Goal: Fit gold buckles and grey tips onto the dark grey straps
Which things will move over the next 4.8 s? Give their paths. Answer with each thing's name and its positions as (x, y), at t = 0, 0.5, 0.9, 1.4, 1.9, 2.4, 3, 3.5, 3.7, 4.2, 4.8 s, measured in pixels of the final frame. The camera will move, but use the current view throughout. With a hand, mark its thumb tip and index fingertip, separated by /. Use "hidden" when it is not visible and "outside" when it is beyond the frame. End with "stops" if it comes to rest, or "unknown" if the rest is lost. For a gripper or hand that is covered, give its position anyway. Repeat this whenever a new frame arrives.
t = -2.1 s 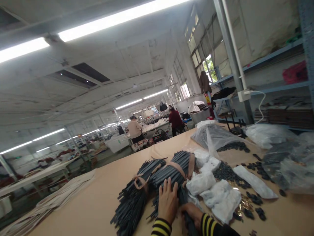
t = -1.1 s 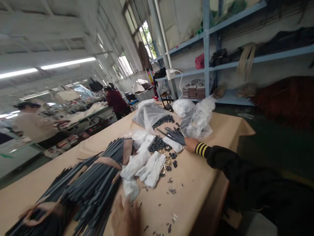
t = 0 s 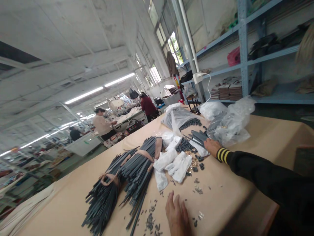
small bunch of dark grey straps: (202, 139) (214, 145) stops
dark grey strap: hidden (199, 178) (202, 214) (206, 215) (180, 210) (224, 215) (232, 222) (218, 210) (220, 213) (213, 211) (211, 213)
left hand: (180, 203)/(179, 196) (180, 197)/(182, 193) (179, 209)/(179, 209) (180, 207)/(179, 209) (160, 220)/(158, 219) outside (186, 201)/(185, 209) (179, 202)/(178, 210) (179, 203)/(178, 210) (178, 205)/(179, 208) (182, 208)/(180, 206)
right hand: (206, 143)/(206, 145) (196, 174)/(199, 175) (204, 214)/(208, 214) (206, 211)/(204, 214) (213, 200)/(214, 204) (202, 172)/(204, 174) (196, 212)/(196, 216) (206, 202)/(201, 209) (207, 204)/(201, 212) (199, 204)/(200, 212) (203, 201)/(201, 206)

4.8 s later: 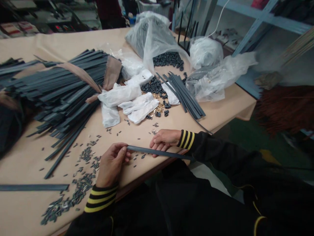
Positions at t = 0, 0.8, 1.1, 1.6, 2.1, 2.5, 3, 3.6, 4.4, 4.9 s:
dark grey strap: (158, 153) (167, 157) (165, 159) (163, 160) (175, 146) (178, 143) (162, 135) (163, 142) (165, 155) (166, 157)
small grey keeper loop: hidden hidden hidden hidden (149, 118) (148, 120) (147, 130) (150, 145) (147, 142) (152, 142)
left hand: (129, 148)/(128, 146) (136, 145)/(136, 145) (143, 147)/(143, 144) (144, 143)/(142, 143) (149, 118)/(150, 118) (147, 119)/(145, 120) (149, 130)/(147, 134) (151, 143)/(149, 143) (149, 143)/(148, 140) (150, 144)/(151, 139)
right hand: (154, 144)/(151, 148) (144, 152)/(140, 152) (143, 149)/(141, 147) (144, 146)/(142, 144) (162, 123)/(163, 126) (159, 122)/(160, 122) (148, 132)/(147, 133) (149, 143)/(146, 143) (153, 142)/(154, 147) (153, 143)/(153, 149)

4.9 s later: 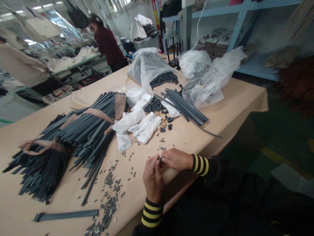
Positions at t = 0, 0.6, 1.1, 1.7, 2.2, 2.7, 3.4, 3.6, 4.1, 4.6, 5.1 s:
dark grey strap: (177, 172) (174, 168) (190, 152) (187, 154) (183, 163) (181, 166) (184, 164) (174, 155) (170, 157) (174, 156) (176, 156)
gold buckle: hidden hidden (160, 128) (162, 142) (161, 153) (162, 157) (164, 161) (159, 160) (161, 161) (161, 159) (164, 163)
left hand: (158, 162)/(160, 156) (156, 156)/(159, 158) (160, 134)/(161, 134) (161, 139)/(161, 140) (161, 152)/(161, 152) (161, 156)/(159, 157) (163, 159)/(163, 166) (158, 158)/(163, 163) (162, 160)/(162, 160) (161, 160)/(160, 159) (163, 162)/(163, 162)
right hand: (162, 160)/(163, 166) (156, 156)/(158, 157) (173, 135)/(173, 134) (166, 143)/(164, 142) (161, 156)/(162, 158) (163, 156)/(165, 158) (162, 157)/(165, 160) (162, 161)/(165, 161) (164, 159)/(164, 158) (164, 158)/(165, 161) (167, 165)/(168, 164)

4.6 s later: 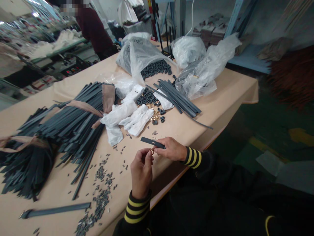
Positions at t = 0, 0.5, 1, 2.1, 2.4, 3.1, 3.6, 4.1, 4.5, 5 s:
dark grey strap: (165, 147) (168, 147) (168, 149) (168, 154) (169, 153) (168, 152) (176, 159) (184, 146) (182, 142) (175, 151)
gold buckle: (152, 151) (155, 155) (155, 157) (158, 158) (157, 158) (155, 157) (155, 155) (138, 107) hidden hidden
gold buckle: hidden hidden hidden hidden hidden hidden hidden hidden (155, 116) (151, 139)
left hand: (152, 152)/(152, 151) (154, 154)/(154, 154) (153, 155)/(155, 163) (156, 157)/(158, 158) (155, 157)/(157, 162) (154, 155)/(157, 163) (152, 153)/(155, 160) (144, 108)/(144, 107) (155, 118)/(156, 120) (152, 139)/(154, 143)
right hand: (155, 150)/(156, 153) (158, 156)/(159, 156) (159, 158)/(159, 158) (160, 157)/(163, 161) (159, 159)/(162, 167) (156, 158)/(160, 164) (153, 153)/(157, 160) (172, 117)/(167, 129) (169, 123)/(170, 128) (153, 140)/(154, 141)

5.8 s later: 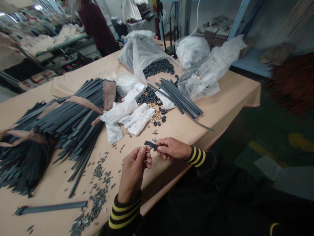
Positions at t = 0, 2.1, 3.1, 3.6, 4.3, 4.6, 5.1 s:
dark grey strap: (169, 152) (167, 159) (165, 165) (170, 158) (166, 155) (168, 139) (167, 138)
gold buckle: (148, 148) (156, 159) (157, 165) (157, 162) (152, 160) hidden hidden
small grey keeper loop: hidden hidden hidden hidden hidden (158, 115) (154, 130)
left hand: (147, 149)/(150, 151) (152, 156)/(154, 157) (157, 163)/(159, 165) (159, 160)/(156, 165) (157, 158)/(158, 163) (150, 154)/(151, 160) (148, 155)/(149, 159)
right hand: (158, 149)/(157, 152) (159, 157)/(159, 157) (158, 164)/(160, 161) (159, 168)/(163, 164) (158, 160)/(159, 160) (158, 122)/(160, 123) (156, 131)/(153, 133)

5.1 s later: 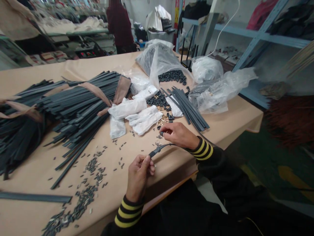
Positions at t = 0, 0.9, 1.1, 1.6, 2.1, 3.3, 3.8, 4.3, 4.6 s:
dark grey strap: (173, 144) (169, 140) (170, 142) (172, 144) (177, 154) (162, 166) hidden hidden hidden
gold buckle: hidden (149, 161) (149, 159) (150, 162) (149, 165) (136, 166) hidden hidden hidden
small grey keeper loop: (161, 134) (157, 156) (155, 156) (160, 157) (165, 158) (152, 166) hidden hidden hidden
left hand: (151, 157)/(151, 162) (156, 159)/(154, 163) (155, 159)/(156, 163) (157, 161)/(158, 160) (158, 161)/(157, 166) (144, 164)/(142, 164) unknown
right hand: (164, 135)/(160, 136) (159, 157)/(155, 155) (157, 160)/(154, 157) (156, 162)/(154, 161) (169, 159)/(172, 158) (155, 167)/(160, 174) (166, 149)/(164, 152) (187, 112)/(187, 111) (186, 113)/(184, 113)

